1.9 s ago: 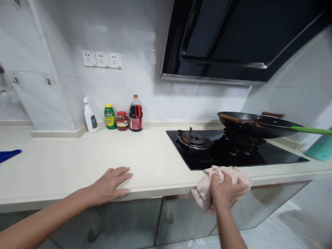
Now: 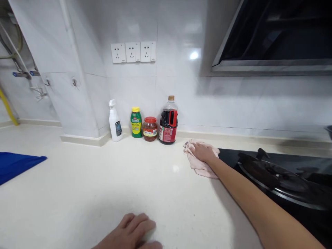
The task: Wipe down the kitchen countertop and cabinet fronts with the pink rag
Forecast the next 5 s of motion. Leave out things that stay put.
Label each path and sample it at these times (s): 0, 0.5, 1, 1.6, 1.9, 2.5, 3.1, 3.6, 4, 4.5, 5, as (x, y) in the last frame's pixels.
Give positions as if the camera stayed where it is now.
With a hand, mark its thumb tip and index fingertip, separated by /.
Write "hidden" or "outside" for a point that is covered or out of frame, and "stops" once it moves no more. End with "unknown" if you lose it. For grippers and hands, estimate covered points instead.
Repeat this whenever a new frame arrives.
pink rag: (201, 158) (160, 213) (230, 198) outside outside outside outside outside outside outside outside
right hand: (191, 147)/(191, 146) (142, 205)/(138, 189) (207, 174)/(204, 169) (226, 234)/(221, 203) outside outside outside outside outside outside outside/(224, 227)

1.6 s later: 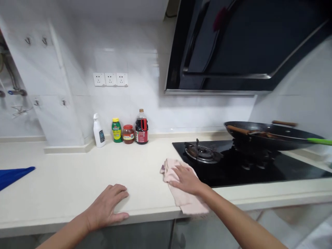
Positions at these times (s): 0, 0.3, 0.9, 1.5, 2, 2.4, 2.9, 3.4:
pink rag: (184, 187) (200, 198) (225, 182) (164, 199) (255, 196) (237, 199) (137, 222) (161, 193)
left hand: (127, 216)/(128, 197) (126, 213)/(129, 196) (127, 213)/(129, 197) (126, 197)/(127, 186) (125, 197)/(126, 186) (127, 196)/(127, 187) (123, 194)/(125, 188) (121, 197)/(123, 189)
right hand: (169, 182)/(170, 171) (198, 203)/(202, 199) (214, 177)/(216, 169) (162, 211)/(161, 197) (251, 191)/(254, 186) (225, 204)/(239, 199) (140, 245)/(135, 229) (169, 187)/(166, 176)

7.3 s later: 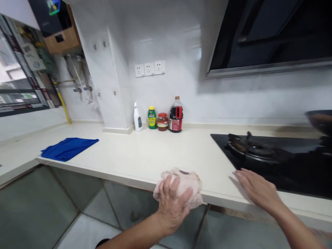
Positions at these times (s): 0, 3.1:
pink rag: (179, 187) (209, 153)
left hand: (188, 207)/(189, 191) (221, 157)/(216, 154)

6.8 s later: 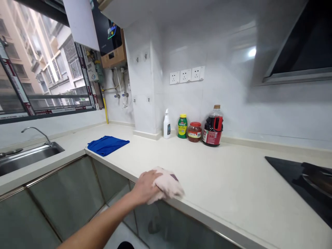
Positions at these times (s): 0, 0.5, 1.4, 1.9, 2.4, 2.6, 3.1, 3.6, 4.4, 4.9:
pink rag: (164, 185) (157, 151) (258, 215) (216, 186) (268, 191) (293, 233) outside (263, 238) (145, 178) (220, 216)
left hand: (161, 186)/(162, 175) (161, 147)/(154, 146) (279, 222)/(257, 189) (186, 192)/(190, 179) (188, 188)/(189, 179) (188, 188)/(190, 179) (189, 187)/(190, 178) (171, 179)/(173, 175) (140, 156)/(147, 157) (152, 167)/(151, 164)

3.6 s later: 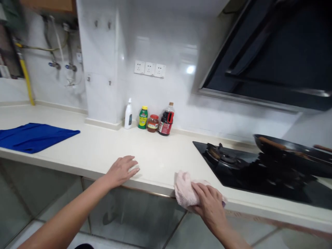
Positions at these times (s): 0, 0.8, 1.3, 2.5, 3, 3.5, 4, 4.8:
pink rag: (193, 191) (105, 173) (171, 187) (218, 191) (313, 204) (291, 207) (187, 197) (196, 177)
left hand: (135, 168)/(136, 164) (99, 149)/(107, 150) (115, 159)/(112, 157) (158, 176)/(161, 167) unknown
right hand: (198, 200)/(191, 183) (96, 178)/(91, 168) (176, 197)/(169, 185) (209, 196)/(215, 186) (327, 202)/(325, 204) (289, 204)/(312, 222) (187, 196)/(196, 198) (194, 193)/(196, 174)

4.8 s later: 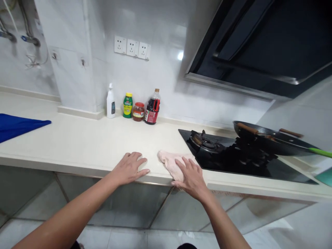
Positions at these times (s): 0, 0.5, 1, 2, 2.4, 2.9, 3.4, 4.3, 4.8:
pink rag: (176, 165) (169, 187) (174, 184) (182, 178) (237, 167) (221, 162) (208, 171) (195, 171) (166, 179)
left hand: (148, 171)/(147, 162) (147, 168)/(146, 162) (144, 163)/(144, 165) (142, 158)/(144, 159) (144, 161)/(144, 160) (144, 161)/(144, 159) (141, 159)/(140, 158) (145, 159)/(144, 159) (134, 162)/(132, 164)
right hand: (174, 179)/(176, 162) (174, 192)/(169, 186) unknown

